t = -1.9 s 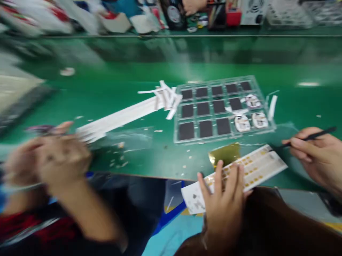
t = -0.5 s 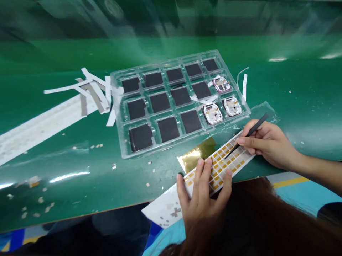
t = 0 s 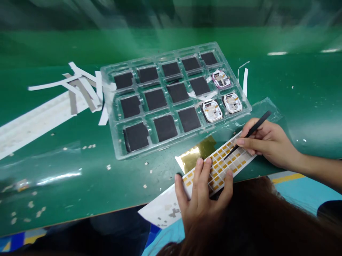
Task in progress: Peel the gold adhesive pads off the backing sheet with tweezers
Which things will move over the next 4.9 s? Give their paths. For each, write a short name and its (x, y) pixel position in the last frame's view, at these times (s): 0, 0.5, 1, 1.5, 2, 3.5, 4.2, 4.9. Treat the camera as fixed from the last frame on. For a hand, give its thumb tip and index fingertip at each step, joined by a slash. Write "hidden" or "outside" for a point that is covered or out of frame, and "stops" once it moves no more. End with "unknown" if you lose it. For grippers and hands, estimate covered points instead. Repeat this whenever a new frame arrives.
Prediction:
black tweezers: (247, 135) (247, 135) (247, 135) (251, 129) (256, 123) (242, 121) (255, 134) (246, 137)
white backing sheet with gold pads: (200, 178) (200, 179) (199, 179) (221, 174) (220, 172) (203, 179) (201, 182) (197, 184)
left hand: (219, 181)/(231, 174) (219, 181)/(230, 173) (222, 182)/(225, 170) (232, 190)/(224, 166) (236, 186)/(231, 168) (243, 80)/(237, 84) (227, 184)/(228, 175) (223, 184)/(228, 170)

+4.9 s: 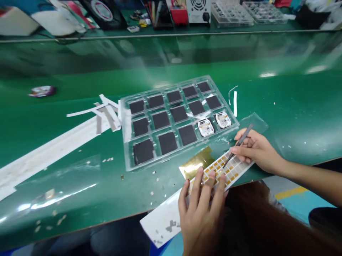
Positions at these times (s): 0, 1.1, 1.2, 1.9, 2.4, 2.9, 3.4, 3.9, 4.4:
black tweezers: (238, 146) (237, 145) (237, 144) (237, 145) (237, 145) (243, 141) (240, 132) (235, 133) (234, 132)
white backing sheet with gold pads: (199, 191) (201, 190) (201, 190) (200, 191) (201, 190) (209, 188) (200, 189) stops
right hand: (231, 152)/(238, 140) (228, 151)/(236, 143) (228, 151)/(237, 142) (228, 151)/(236, 142) (228, 153)/(237, 143) (239, 145)/(247, 138) (233, 138)/(236, 132) (224, 138)/(231, 131) (224, 136)/(231, 131)

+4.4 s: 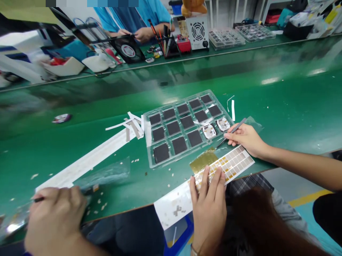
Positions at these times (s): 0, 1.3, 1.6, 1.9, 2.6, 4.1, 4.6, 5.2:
black tweezers: (231, 133) (240, 145) (241, 145) (242, 146) (241, 146) (232, 134) (230, 138) (229, 138)
left hand: (224, 189)/(227, 175) (230, 183)/(229, 172) (232, 184)/(228, 172) (230, 184)/(228, 173) (231, 184)/(228, 173) (231, 183)/(226, 175) (226, 184)/(223, 174) (225, 184)/(223, 175)
right hand: (222, 136)/(228, 133) (233, 148)/(240, 145) (234, 150)/(240, 145) (234, 151)/(241, 146) (233, 150)/(240, 147) (226, 135)/(232, 133) (223, 141)/(229, 137) (222, 141)/(228, 138)

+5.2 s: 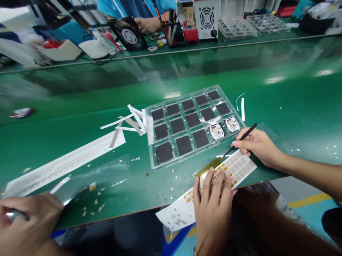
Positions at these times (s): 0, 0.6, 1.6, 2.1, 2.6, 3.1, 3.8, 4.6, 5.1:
black tweezers: (239, 140) (247, 150) (247, 150) (248, 152) (248, 151) (251, 145) (238, 139) (249, 139) (252, 150)
left hand: (232, 189)/(230, 180) (230, 192)/(231, 179) (229, 192)/(230, 181) (228, 193)/(229, 181) (229, 192)/(229, 181) (233, 190)/(228, 174) (232, 190)/(228, 175) (236, 192)/(229, 175) (233, 194)/(237, 178)
right hand: (231, 144)/(238, 140) (238, 153)/(247, 152) (237, 159)/(245, 153) (239, 158)/(246, 155) (238, 157)/(246, 154) (243, 147)/(251, 146) (229, 143)/(237, 139) (241, 143)/(249, 140) (243, 155)/(251, 152)

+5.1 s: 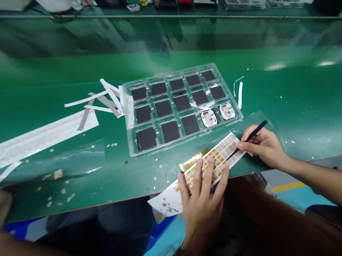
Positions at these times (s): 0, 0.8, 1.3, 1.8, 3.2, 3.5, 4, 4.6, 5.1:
black tweezers: (246, 141) (244, 141) (245, 139) (245, 141) (232, 126) (228, 130) (238, 124) (247, 140) (248, 138)
left hand: (222, 184)/(228, 169) (220, 184)/(227, 170) (220, 184)/(227, 170) (220, 184)/(227, 171) (228, 182)/(233, 169) (230, 182)/(234, 169) (232, 183)/(233, 165) (227, 181)/(230, 168) (224, 181)/(230, 169)
right hand: (236, 146)/(245, 143) (234, 149)/(244, 143) (234, 148)/(244, 142) (234, 146)/(243, 143) (222, 134)/(227, 128) (218, 134)/(223, 130) (234, 123)/(239, 121) (237, 147)/(245, 142) (240, 141)/(248, 139)

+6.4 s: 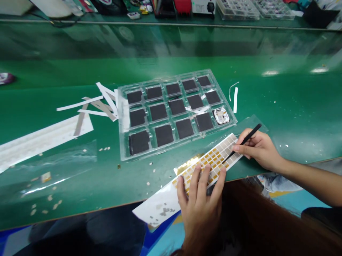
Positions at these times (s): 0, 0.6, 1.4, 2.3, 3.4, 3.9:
black tweezers: (242, 144) (241, 145) (249, 138) (222, 134) (238, 147) (237, 146)
right hand: (232, 151)/(240, 147) (231, 150)/(240, 147) (242, 140)/(249, 137) (212, 139)/(219, 135) (228, 154)/(236, 150) (228, 152)/(236, 149)

